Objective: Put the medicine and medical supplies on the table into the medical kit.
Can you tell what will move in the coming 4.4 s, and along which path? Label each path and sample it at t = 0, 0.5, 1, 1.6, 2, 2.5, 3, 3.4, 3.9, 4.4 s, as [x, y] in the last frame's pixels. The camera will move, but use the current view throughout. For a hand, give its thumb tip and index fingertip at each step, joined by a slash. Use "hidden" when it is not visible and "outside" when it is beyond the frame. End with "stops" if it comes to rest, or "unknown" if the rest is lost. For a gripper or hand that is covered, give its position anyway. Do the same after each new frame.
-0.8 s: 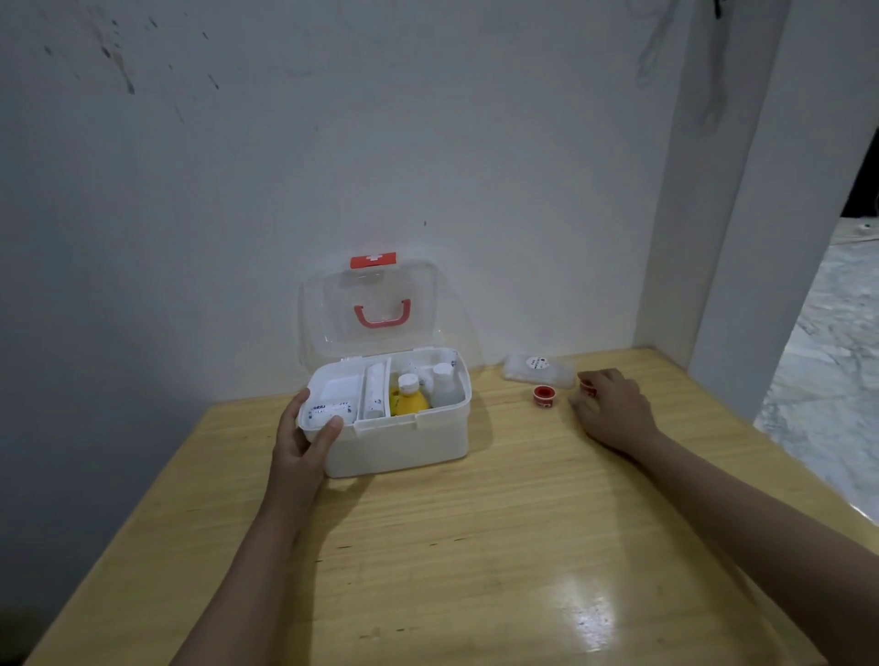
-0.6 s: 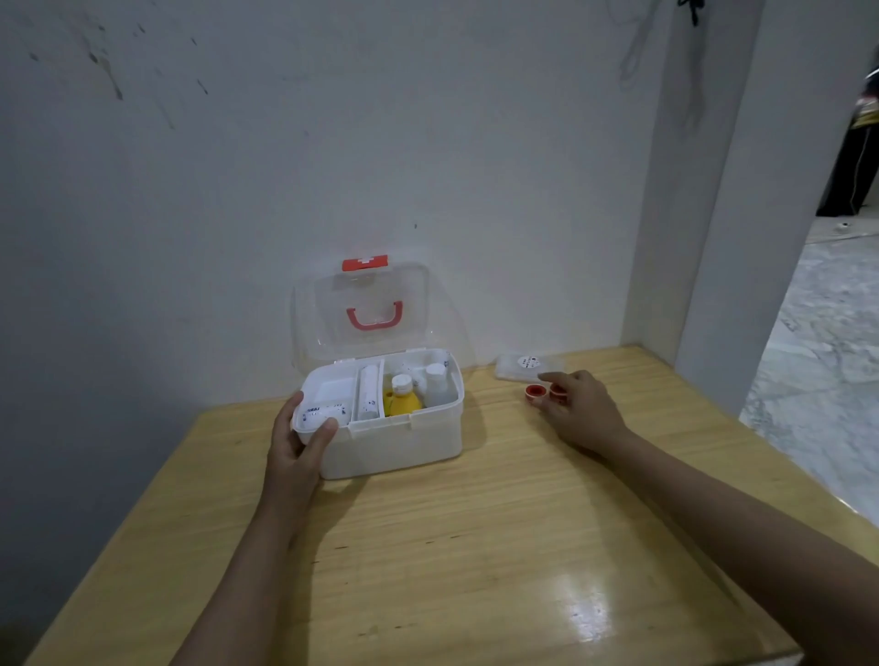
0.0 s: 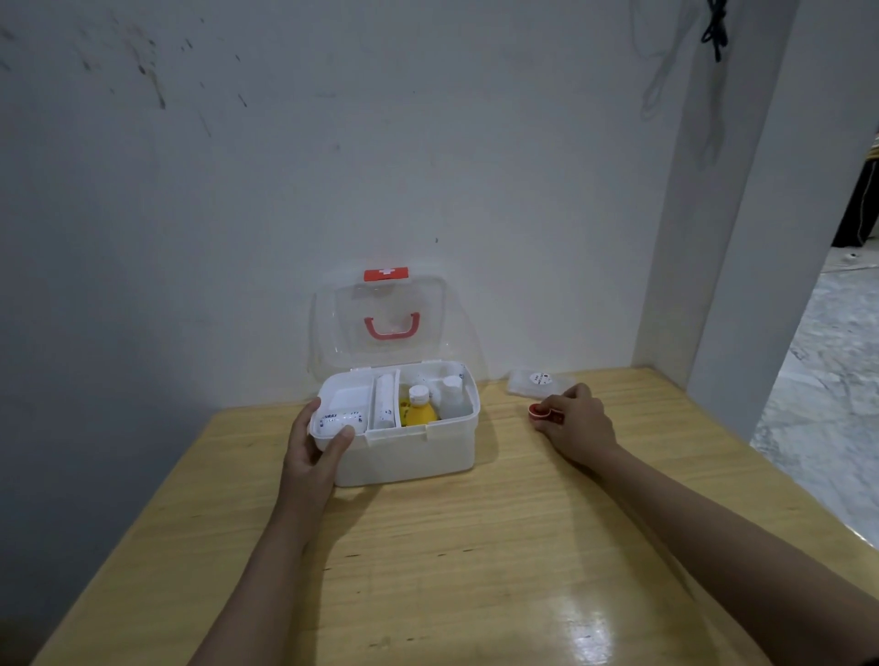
red and white tape roll: [556, 413] [547, 395] [385, 351] [356, 387] stops
red and white tape roll: [538, 413] [526, 391] [360, 356] [335, 400] stops
clear plastic packet with label: [540, 383] [540, 383] [540, 383] [540, 383] [540, 383] [540, 398] [487, 342] [427, 373] [415, 386] [413, 390]
left hand: [352, 428]/[323, 395] [349, 430]/[322, 396] [325, 431]/[294, 401] [351, 428]/[318, 396] stops
right hand: [532, 421]/[539, 412] [523, 405]/[528, 396] [350, 363]/[357, 351] [340, 387]/[342, 374] [518, 369]/[518, 360] [544, 416]/[548, 402] [498, 352]/[498, 330] [437, 369]/[434, 357] [424, 395]/[427, 376] [422, 386]/[431, 369]

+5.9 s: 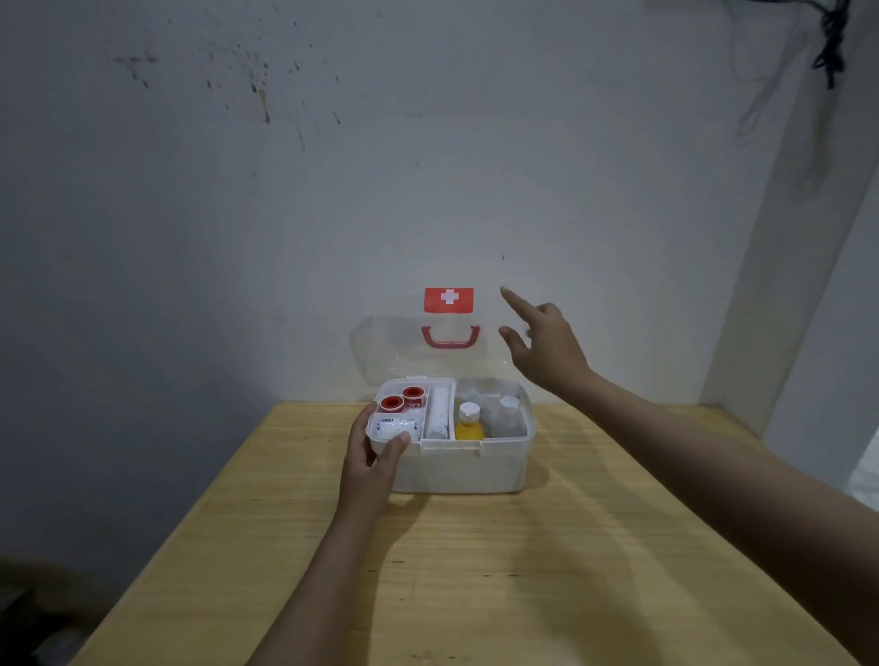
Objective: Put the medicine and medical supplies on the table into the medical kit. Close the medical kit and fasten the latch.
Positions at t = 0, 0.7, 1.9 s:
clear kit lid with red handle and latch: [449, 327] [446, 364] [448, 411]
left hand: [404, 435]/[376, 402] [404, 433]/[376, 399] [428, 439]/[402, 402]
right hand: [501, 324]/[508, 283] [480, 405]/[474, 375] [454, 447]/[467, 423]

